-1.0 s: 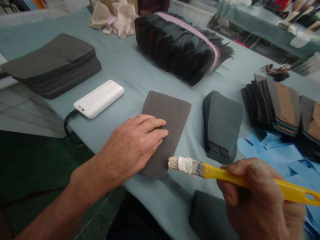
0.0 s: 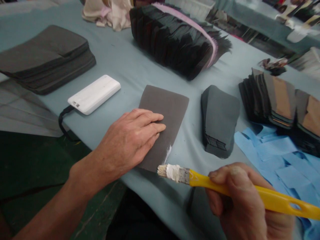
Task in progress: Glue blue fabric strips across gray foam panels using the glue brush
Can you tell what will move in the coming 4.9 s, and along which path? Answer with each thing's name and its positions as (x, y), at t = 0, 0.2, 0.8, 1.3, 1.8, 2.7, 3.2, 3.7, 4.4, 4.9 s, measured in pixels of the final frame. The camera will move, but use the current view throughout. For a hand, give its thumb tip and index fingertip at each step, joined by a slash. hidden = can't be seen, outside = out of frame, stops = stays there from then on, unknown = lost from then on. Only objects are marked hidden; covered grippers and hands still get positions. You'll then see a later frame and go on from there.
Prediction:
yellow-handled glue brush: (238, 191) (239, 178) (234, 188) (241, 174) (239, 143) (232, 96) (229, 82) (259, 83) (237, 102) (239, 124)
left hand: (157, 134)/(165, 129) (157, 133)/(165, 129) (157, 133)/(166, 128) (156, 132)/(166, 128) (154, 131)/(164, 127) (147, 137)/(165, 128) (149, 136)/(166, 129) (152, 132)/(164, 127) (157, 135)/(165, 129) (157, 133)/(165, 128)
right hand: (229, 161)/(210, 182) (231, 150)/(211, 173) (230, 157)/(211, 184) (238, 146)/(215, 169) (236, 120)/(213, 141) (230, 71)/(217, 100) (230, 64)/(216, 84) (263, 58)/(240, 82) (243, 80)/(222, 99) (233, 102)/(217, 123)

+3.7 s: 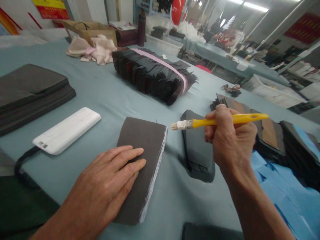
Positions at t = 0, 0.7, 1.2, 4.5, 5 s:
yellow-handled glue brush: (218, 122) (206, 137) (209, 162) (138, 163) (139, 143)
left hand: (132, 173)/(145, 164) (137, 175)/(147, 164) (137, 174)/(147, 164) (176, 190)/(169, 156) (183, 198)/(166, 161)
right hand: (216, 104)/(205, 119) (205, 121)/(194, 132) (200, 143)/(192, 159) (117, 159)/(123, 170) (120, 136)/(128, 148)

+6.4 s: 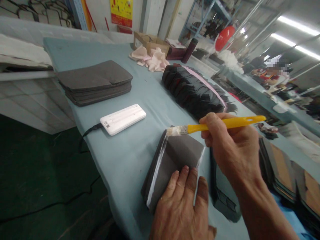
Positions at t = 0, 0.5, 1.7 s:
yellow-handled glue brush: (214, 126) (209, 134) (203, 121)
right hand: (204, 113)/(198, 124) (198, 123)/(194, 134) (198, 110)/(192, 121)

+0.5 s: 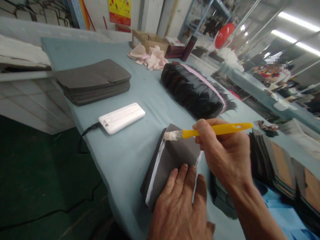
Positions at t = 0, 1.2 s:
yellow-handled glue brush: (207, 131) (202, 119)
left hand: (216, 222)/(202, 178) (212, 216)/(202, 175)
right hand: (196, 120)/(192, 132) (196, 107)/(191, 119)

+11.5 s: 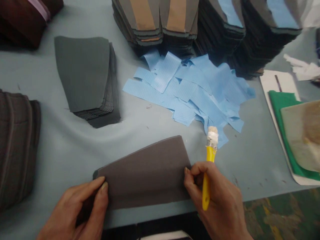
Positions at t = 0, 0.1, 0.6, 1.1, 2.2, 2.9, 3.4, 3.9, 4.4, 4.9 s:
yellow-handled glue brush: (209, 168) (209, 168) (208, 160) (190, 162) (185, 164) (184, 153) (191, 152) stops
gray foam panel: (147, 176) (146, 177) (143, 186) (145, 185) (142, 186) (140, 182) (144, 184) (147, 188) (143, 187) (139, 188)
left hand: (100, 190)/(101, 178) (101, 190)/(103, 178) (103, 188)/(103, 179) (101, 188)/(104, 181) (149, 178)/(156, 162) (151, 176)/(156, 161) (152, 177)/(157, 162) (172, 179)/(172, 152) (169, 181)/(171, 153) (139, 190)/(137, 162)
right hand: (191, 169)/(192, 179) (192, 168)/(193, 178) (187, 173)/(181, 173) (184, 176)/(175, 178) (163, 175)/(165, 179) (166, 168)/(166, 165) (174, 165)/(174, 163) (176, 168)/(172, 163) (172, 169)/(175, 163) (172, 167)/(174, 165)

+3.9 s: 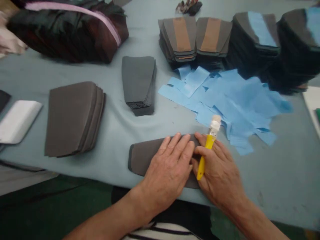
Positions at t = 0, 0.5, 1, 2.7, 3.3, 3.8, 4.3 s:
yellow-handled glue brush: (209, 147) (210, 147) (209, 147) hidden (153, 155) (153, 162) (156, 154)
gray foam panel: (170, 160) (166, 160) (164, 159) (156, 161) stops
left hand: (190, 163)/(192, 142) (187, 165)/(192, 143) (161, 164)/(163, 144) (189, 194)/(183, 165) (186, 190)/(187, 165) stops

